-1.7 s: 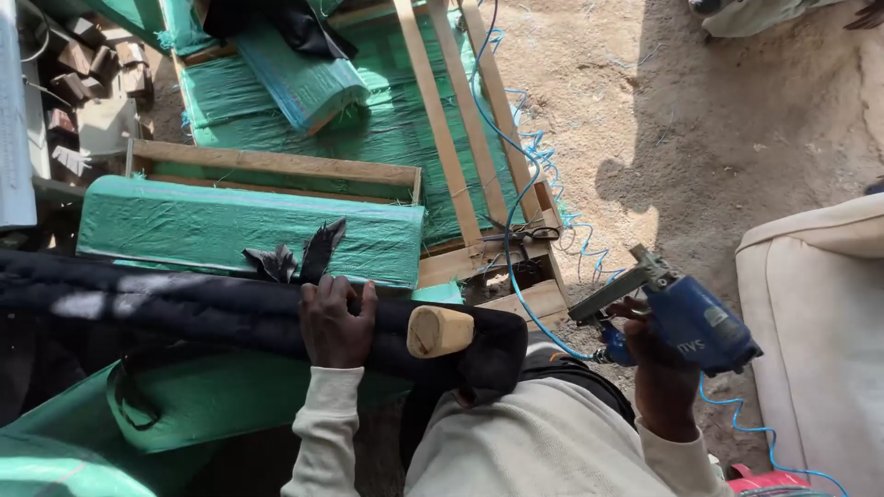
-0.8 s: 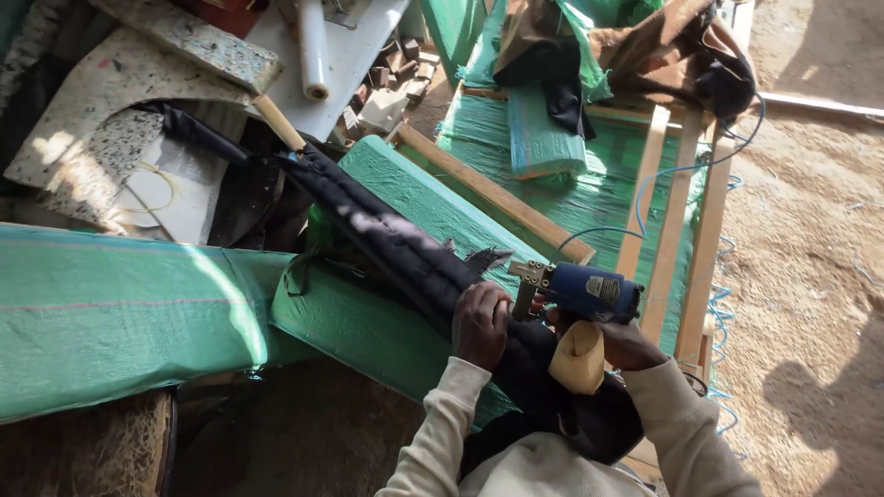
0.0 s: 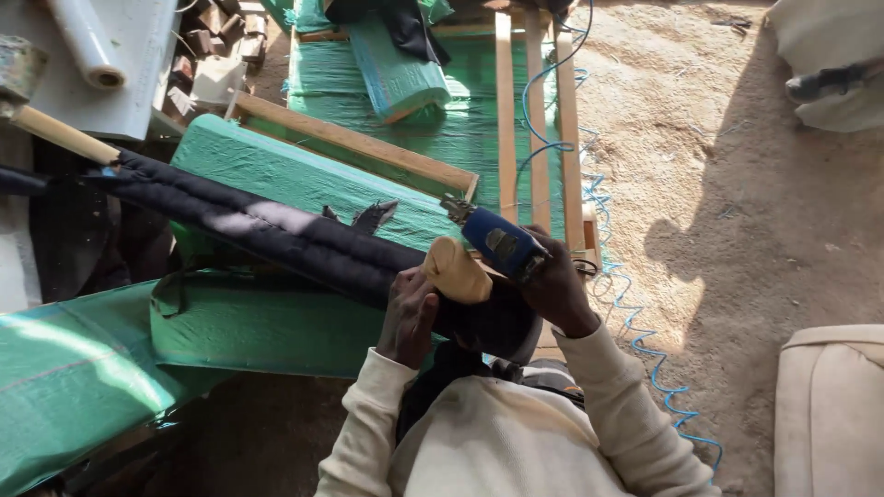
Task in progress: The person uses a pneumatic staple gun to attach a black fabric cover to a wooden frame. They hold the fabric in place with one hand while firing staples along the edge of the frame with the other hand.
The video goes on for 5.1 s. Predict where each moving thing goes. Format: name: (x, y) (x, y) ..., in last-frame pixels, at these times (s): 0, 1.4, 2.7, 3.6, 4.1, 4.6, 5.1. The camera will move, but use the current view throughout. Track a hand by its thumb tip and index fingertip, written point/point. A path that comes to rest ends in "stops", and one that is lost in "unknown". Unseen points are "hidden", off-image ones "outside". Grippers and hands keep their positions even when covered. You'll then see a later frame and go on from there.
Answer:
blue pneumatic staple gun: (497, 242) (524, 255) (578, 245) (532, 249) (561, 256) (570, 276) (543, 269)
black fabric cover: (311, 246) (332, 255) (325, 252) (329, 255) (323, 256) (314, 266) (312, 263)
left hand: (431, 298)/(453, 275) (481, 299)/(453, 309) (520, 340)/(508, 363) (508, 288)/(501, 298) (501, 290)/(490, 308) (491, 292)/(488, 304) (491, 294)/(487, 302)
right hand: (494, 267)/(502, 256) (523, 281)/(513, 258) (566, 272)/(569, 258) (514, 278)/(520, 277) (549, 288)/(559, 283) (580, 306)/(570, 278) (553, 292)/(544, 269)

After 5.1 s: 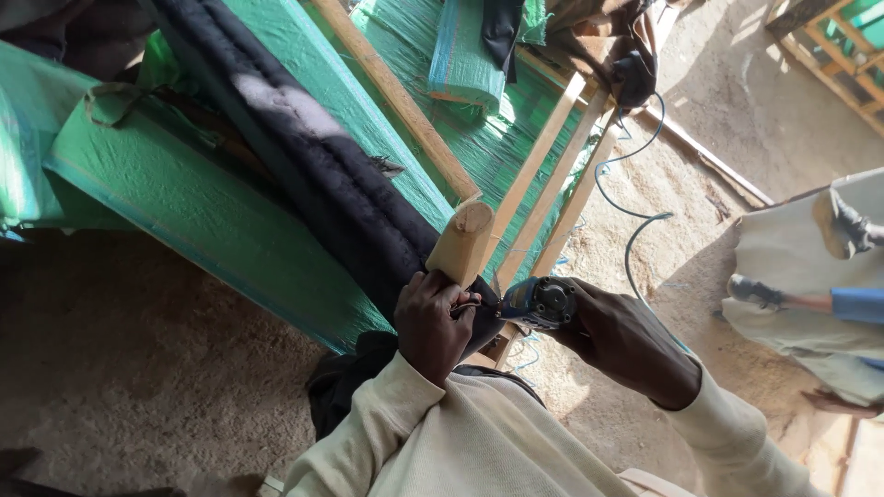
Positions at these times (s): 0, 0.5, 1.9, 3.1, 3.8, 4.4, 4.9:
blue pneumatic staple gun: (541, 302) (540, 299) (542, 283) (532, 269) (512, 286) (536, 280) (522, 282)
right hand: (540, 326)/(541, 303) (550, 323)/(558, 313) (552, 311)/(557, 301) (540, 298)/(544, 290) (527, 306)/(528, 296) (537, 309)/(546, 304) (531, 308)/(539, 304)

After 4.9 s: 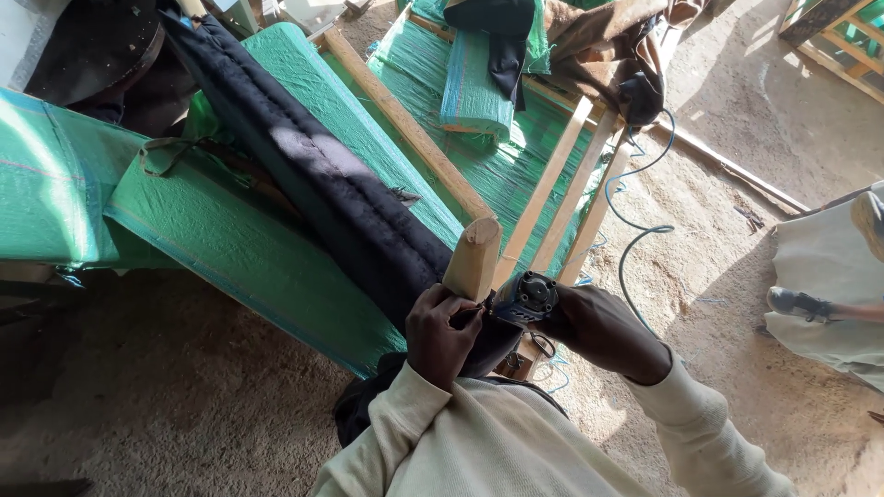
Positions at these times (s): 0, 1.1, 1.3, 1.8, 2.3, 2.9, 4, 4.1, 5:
blue pneumatic staple gun: (528, 298) (516, 283) (517, 285) (516, 286) (516, 286) (515, 284) (511, 286) (510, 285) (520, 285)
black fabric cover: (338, 193) (352, 204) (358, 199) (366, 201) (363, 196) (370, 187) stops
left hand: (479, 309)/(474, 311) (468, 319)/(457, 321) (458, 304)/(460, 332) (489, 317)/(481, 315) (500, 309)/(489, 307) (507, 319)/(521, 311) (500, 310)/(510, 307) (502, 305)/(512, 307) (519, 319)/(502, 311)
right hand: (537, 323)/(546, 319) (516, 309)/(518, 300) (519, 311)/(518, 302) (519, 311)/(521, 304) (519, 309)/(523, 302) (517, 310)/(522, 304) (519, 313)/(521, 300) (519, 315)/(522, 302) (518, 307)/(520, 294)

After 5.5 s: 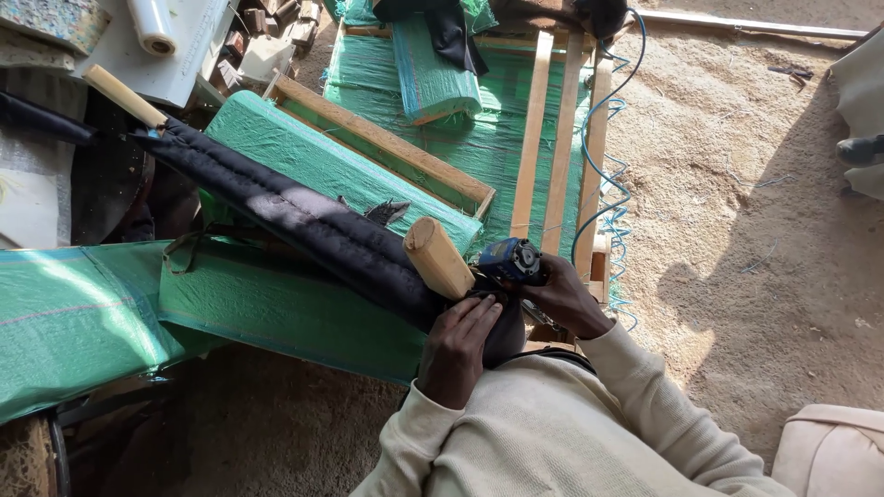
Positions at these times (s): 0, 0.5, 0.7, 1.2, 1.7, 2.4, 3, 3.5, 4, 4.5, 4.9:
blue pneumatic staple gun: (510, 262) (523, 264) (536, 283) (564, 316) (559, 327) (518, 348) stops
black fabric cover: (320, 235) (324, 238) (323, 239) (337, 229) (341, 229) (325, 238) (311, 243) (313, 243) (303, 239) stops
left hand: (492, 322)/(502, 304) (449, 316)/(447, 306) (448, 325)/(448, 310) (465, 318)/(455, 311) (451, 313)/(451, 318) (460, 317)/(453, 318) (460, 311)/(465, 316) (470, 295)/(451, 293) (444, 316)/(446, 313) (460, 315)/(454, 315) (460, 303)/(452, 314)
right hand: (504, 284)/(502, 271) (518, 284)/(524, 260) (546, 300)/(536, 270) (566, 336)/(554, 305) (560, 350)/(552, 312) (499, 272)/(495, 266) (463, 319)/(472, 280) (478, 293)/(493, 304) (474, 290)/(493, 308) (471, 291)/(483, 309) (468, 294)/(479, 281)

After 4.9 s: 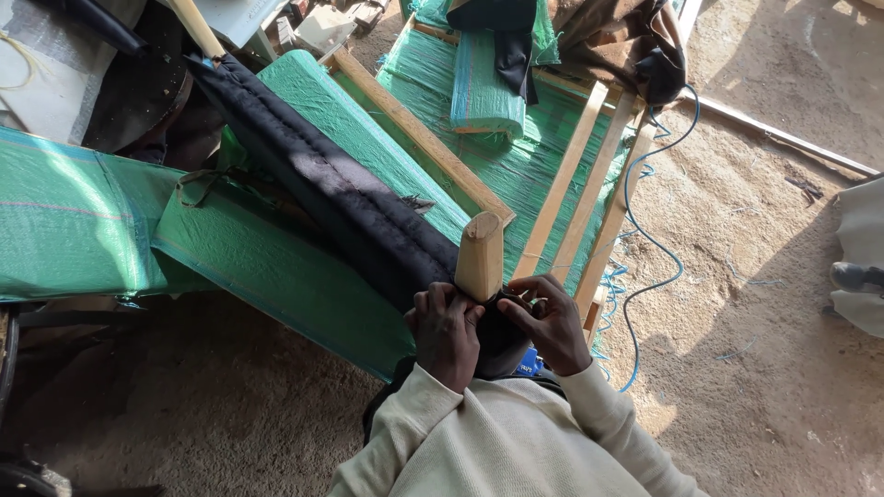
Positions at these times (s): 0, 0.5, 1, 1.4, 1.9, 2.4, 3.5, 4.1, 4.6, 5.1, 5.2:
left hand: (484, 307)/(472, 317) (486, 307)/(475, 311) (494, 308)/(485, 313) (496, 306)/(483, 311) (493, 305)/(483, 311) (500, 302)/(489, 308) (499, 306)/(466, 258) (485, 314)/(469, 265) (473, 290)/(470, 265) (500, 311)/(467, 264) (501, 312)/(466, 264)
right hand: (498, 301)/(509, 292) (499, 298)/(506, 298) (500, 307)/(500, 308) (506, 295)/(503, 295) (505, 291)/(503, 287) (501, 297)/(510, 302) (506, 292)/(510, 294) (505, 294)/(510, 296) (504, 294)/(511, 297) (508, 291)/(512, 295) (511, 288)/(514, 293)

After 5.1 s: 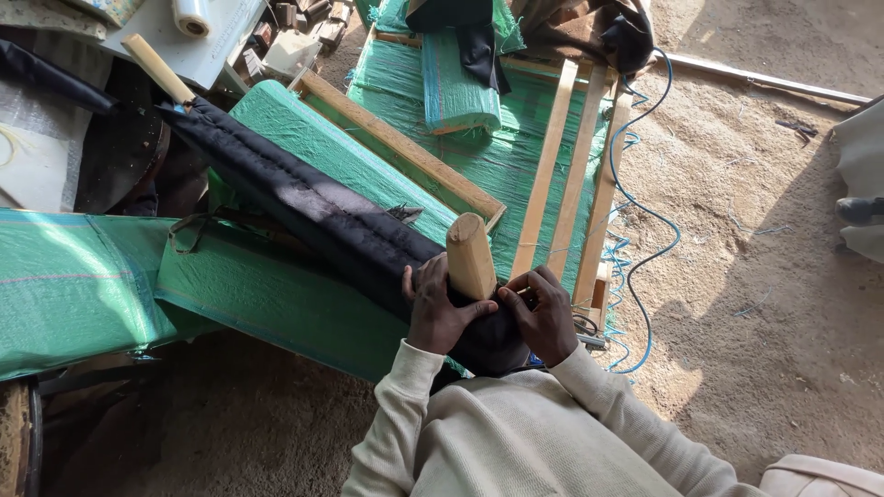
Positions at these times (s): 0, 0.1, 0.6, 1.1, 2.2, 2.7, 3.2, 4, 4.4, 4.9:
black fabric cover: (336, 228) (336, 227) (339, 220) (346, 218) (355, 222) (352, 221) (355, 217) (350, 216) (354, 212) (360, 212)
left hand: (496, 310)/(457, 268) (497, 311)/(455, 268) (498, 309)/(459, 266) (504, 308)/(486, 290) (517, 292)/(517, 294) (512, 294)/(516, 295) (522, 299)/(526, 304) (516, 292)/(527, 297) (519, 292)/(528, 294) (524, 287)/(525, 290)
right hand: (501, 289)/(506, 292) (503, 286)/(507, 290) (513, 302)/(524, 299) (511, 298)/(516, 304) (527, 306)/(526, 305) (515, 307)/(528, 303) (524, 301)/(533, 312) (520, 302)/(527, 303) (528, 295)/(526, 300) (526, 299)/(528, 308)

